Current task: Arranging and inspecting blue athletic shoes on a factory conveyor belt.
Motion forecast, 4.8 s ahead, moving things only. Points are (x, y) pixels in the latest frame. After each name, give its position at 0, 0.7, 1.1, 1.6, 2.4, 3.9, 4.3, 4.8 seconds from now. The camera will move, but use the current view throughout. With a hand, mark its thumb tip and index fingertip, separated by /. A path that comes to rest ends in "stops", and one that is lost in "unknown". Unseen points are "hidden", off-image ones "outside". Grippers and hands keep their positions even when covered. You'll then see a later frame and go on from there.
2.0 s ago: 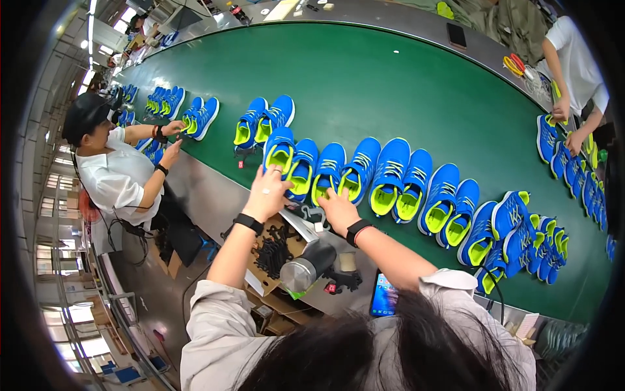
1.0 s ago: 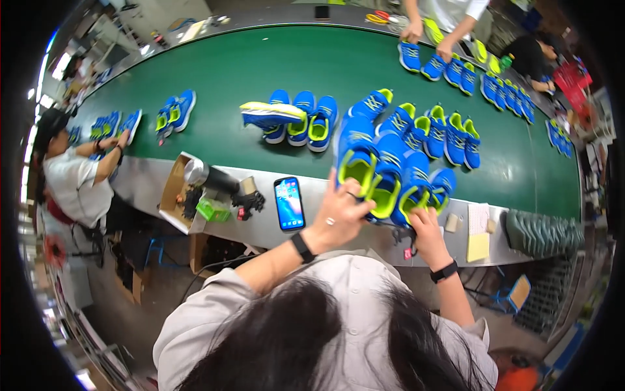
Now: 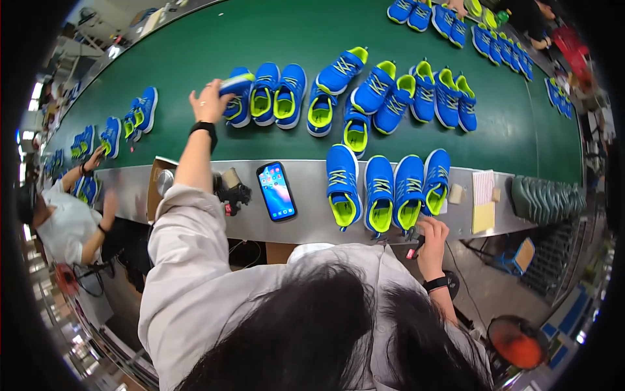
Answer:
blue athletic shoe: (343, 186) (338, 173) (323, 177) stops
blue athletic shoe: (379, 194) (379, 194) (387, 190) (380, 188) (389, 188) (402, 188) stops
blue athletic shoe: (407, 192) (407, 192) (407, 192) (418, 199) (425, 201) (435, 203) (438, 203) (443, 203)
blue athletic shoe: (235, 85) (205, 98) stops
black plastic hanger with pink tag: (414, 246) (411, 239) (399, 247) (418, 245) (427, 234) (435, 231) (434, 229) (442, 234)
left hand: (231, 96)/(220, 82) (364, 212)/(368, 205) (378, 230)/(388, 226) (409, 228)/(413, 226) (421, 227)/(422, 226) (433, 228)/(434, 225) (436, 227)/(437, 223) (433, 223)/(439, 221)
right hand: (426, 239)/(421, 225) (405, 232)/(395, 238) (401, 233)/(402, 244) (426, 229)/(426, 233) (434, 226)/(431, 227) (441, 225)/(438, 225) (443, 224)/(437, 221) (447, 225)/(445, 225)

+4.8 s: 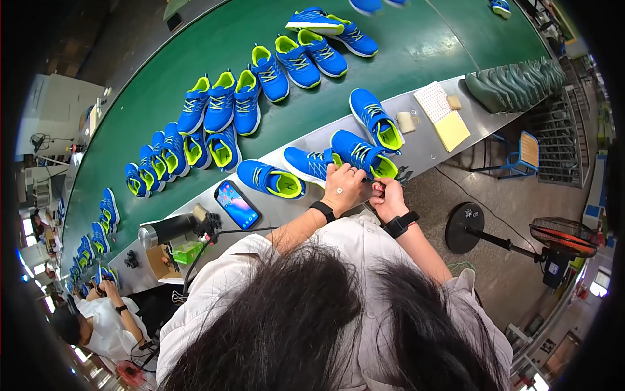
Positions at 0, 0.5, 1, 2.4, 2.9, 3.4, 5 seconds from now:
blue athletic shoe: (310, 163) (315, 163) (316, 164) (325, 156) (340, 153) (380, 159) (380, 159)
blue athletic shoe: (364, 155) (367, 152) (370, 152) (379, 148) (404, 140) stops
blue athletic shoe: (220, 101) (220, 101) (220, 101) (220, 101) (220, 101) (214, 101) (223, 78)
blue athletic shoe: (246, 102) (246, 102) (246, 102) (246, 102) (246, 102) (242, 97) (227, 51)
blue athletic shoe: (270, 73) (270, 73) (270, 73) (270, 73) (270, 73) (270, 73) (239, 30)
black plastic hanger with pink tag: (378, 190) (377, 183) (377, 183) (391, 181) (423, 176) (284, 89) hidden
left hand: (359, 183)/(362, 179) (370, 180)/(369, 178) (374, 180)/(371, 175) (388, 170)/(384, 168) (375, 176)/(385, 160) (241, 105)/(242, 103) (267, 64)/(268, 60)
right hand: (380, 177)/(377, 178) (380, 174)/(376, 175) (387, 172)/(381, 172) (398, 170)/(392, 174) (425, 181)/(433, 179) (289, 95)/(280, 84) (247, 110)/(247, 108)

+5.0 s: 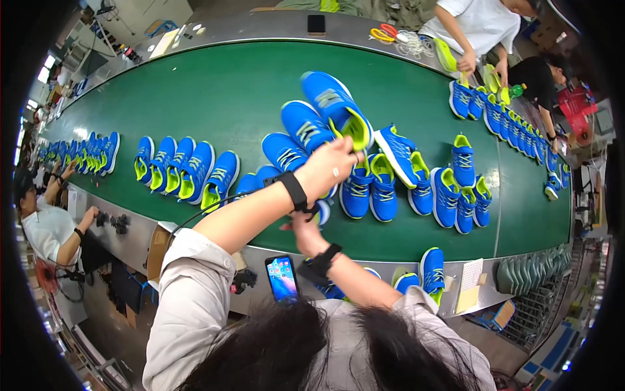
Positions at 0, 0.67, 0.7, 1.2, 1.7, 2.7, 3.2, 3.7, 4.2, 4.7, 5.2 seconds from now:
blue athletic shoe: (286, 154) (303, 186) stops
blue athletic shoe: (309, 127) (322, 174) (321, 174) (331, 187) stops
blue athletic shoe: (336, 109) (339, 164) (338, 165) (341, 172) stops
blue athletic shoe: (355, 189) (355, 189) (355, 189) (353, 190) (351, 192) (369, 168) (434, 173) (383, 180) (362, 202) stops
blue athletic shoe: (383, 188) (383, 188) (383, 188) (383, 188) (374, 195) (386, 197) (431, 219) (410, 208) (365, 215) (393, 230) (391, 231)
blue athletic shoe: (398, 154) (398, 154) (398, 154) (387, 156) (389, 155) (485, 211) (459, 226) (462, 221) (419, 228) (402, 195) (399, 190)
blue athletic shoe: (420, 188) (420, 188) (420, 188) (420, 188) (421, 193) (450, 224) (489, 221) (497, 233) (457, 223) (426, 225) (421, 234)
black plastic hanger with pink tag: hidden (420, 169) (421, 169) (409, 152) (402, 153) hidden hidden hidden hidden hidden (479, 175)
left hand: (339, 169)/(343, 163) (311, 211)/(314, 206) (312, 211)/(315, 205) (386, 184)/(378, 177) (378, 177)/(366, 167) (377, 181)/(376, 179) (416, 202)/(425, 202) (388, 217)/(386, 217) (340, 216)/(338, 215) (391, 237)/(395, 236) (404, 217)/(411, 201)
right hand: (290, 200)/(292, 190) (402, 187)/(397, 180) (416, 168)/(415, 159) (404, 155)/(407, 144) (400, 162)/(402, 141) (492, 226)/(485, 224) (482, 233)/(476, 228) (486, 235)/(485, 231) (452, 237)/(446, 230) (424, 238)/(414, 231) (473, 173)/(464, 173)

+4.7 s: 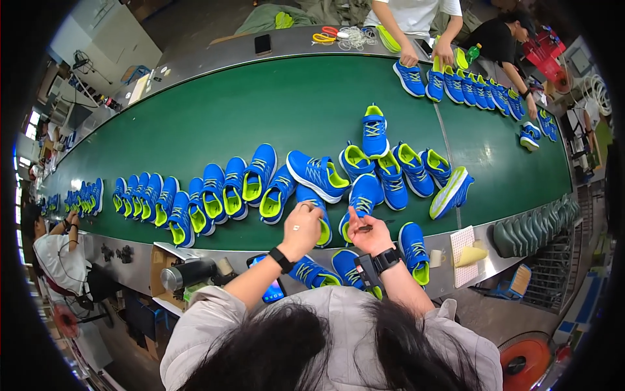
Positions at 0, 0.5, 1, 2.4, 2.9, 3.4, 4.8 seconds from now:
blue athletic shoe: (316, 175) (321, 174) (328, 183) (309, 180) (304, 181) (303, 182) (309, 181)
blue athletic shoe: (362, 202) (358, 212) (358, 210) (336, 200) (331, 203) (331, 203) (335, 200)
blue athletic shoe: (355, 163) (355, 163) (355, 163) (355, 163) (355, 163) (355, 163) (352, 178)
blue athletic shoe: (374, 132) (374, 132) (380, 131) (454, 172) (390, 181) (407, 175) (420, 171)
blue athletic shoe: (414, 170) (414, 170) (414, 170) (414, 170) (409, 176) (428, 180) (442, 178)
black plastic hanger with pink tag: hidden (404, 134) (385, 122) (472, 167) (402, 179) (415, 173) (351, 171)
left hand: (316, 219)/(321, 217) (335, 199)/(336, 181) (348, 229)/(345, 210) (325, 211)/(321, 204) (321, 216)/(315, 205) (320, 215)/(315, 204) (325, 215)/(323, 206)
right hand: (365, 217)/(351, 211) (394, 134)/(387, 137) (391, 127)/(393, 115) (465, 174)/(465, 153) (404, 178)/(392, 168) (418, 180)/(411, 171) (357, 175)/(351, 162)

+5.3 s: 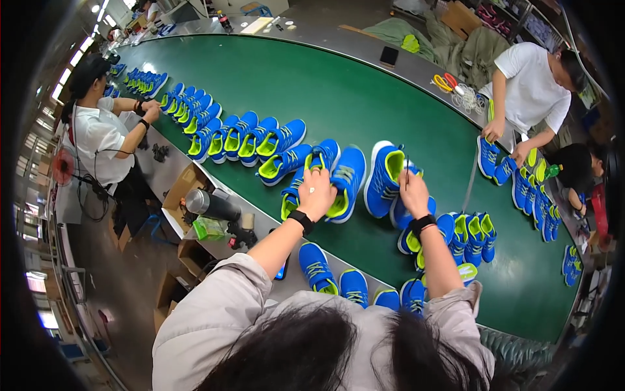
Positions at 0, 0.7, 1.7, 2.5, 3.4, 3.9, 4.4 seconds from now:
blue athletic shoe: (321, 162) (325, 188) stops
blue athletic shoe: (345, 183) (341, 209) (335, 212) stops
blue athletic shoe: (383, 179) (365, 215) (356, 211) stops
blue athletic shoe: (407, 195) (401, 225) (393, 220) (374, 218) stops
blue athletic shoe: (421, 222) (421, 222) (421, 222) (405, 205) (404, 213) (397, 213) (397, 213)
blue athletic shoe: (437, 241) (437, 241) (437, 241) (409, 224) (411, 227) (398, 221) (398, 221)
blue athletic shoe: (463, 275) (463, 275) (458, 273) (433, 250) (438, 258) (425, 255) (428, 256)
blue athletic shoe: (458, 240) (458, 240) (458, 240) (444, 225) (484, 237) (472, 266) (454, 253)
black plastic hanger with pink tag: (406, 174) (375, 264) hidden hidden (499, 252) (489, 275) hidden
left hand: (331, 187)/(325, 177) (333, 225)/(333, 203) (388, 253)/(390, 242) (394, 226)/(396, 215) (405, 240)/(415, 225) (432, 255)/(441, 251) (428, 258)/(435, 256)
right hand: (401, 174)/(402, 179) (386, 258)/(380, 246) (462, 267)/(464, 264) (442, 222)/(437, 219) (493, 248)/(485, 249) (483, 268)/(473, 268) (483, 237)/(482, 233)

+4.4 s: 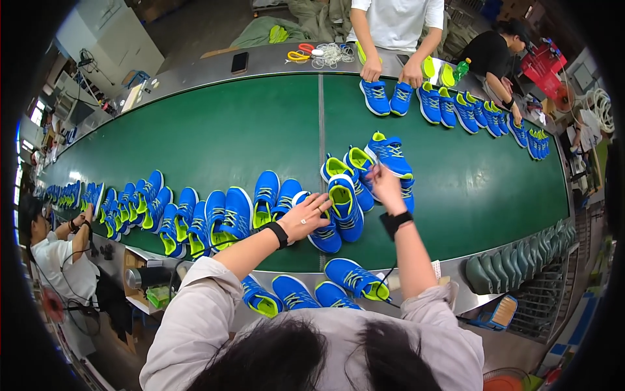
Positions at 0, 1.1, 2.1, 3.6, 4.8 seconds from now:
blue athletic shoe: (335, 296) (335, 296) (335, 296) (335, 296) (381, 278)
blue athletic shoe: (318, 225) (318, 232) (299, 226) (325, 215) (325, 227)
blue athletic shoe: (345, 207) (335, 208) (324, 219) (352, 215) (350, 228)
blue athletic shoe: (337, 173) (337, 173) (346, 184) (380, 210) (380, 210)
blue athletic shoe: (360, 168) (360, 168) (362, 164) (409, 217) (405, 220)
blue athletic shoe: (390, 155) (379, 182) (430, 206) stops
blue athletic shoe: (405, 194) (402, 190) (450, 218) stops
black plastic hanger with pink tag: hidden hidden (350, 185) hidden (405, 314)
left hand: (316, 227)/(323, 221) (309, 231)/(314, 230) (323, 228)/(325, 225) (347, 241)/(342, 231) (395, 320)/(402, 317)
right hand: (370, 172)/(368, 169) (391, 184)/(391, 171) (354, 180)/(346, 171) (417, 225)/(408, 224) (399, 315)/(398, 321)

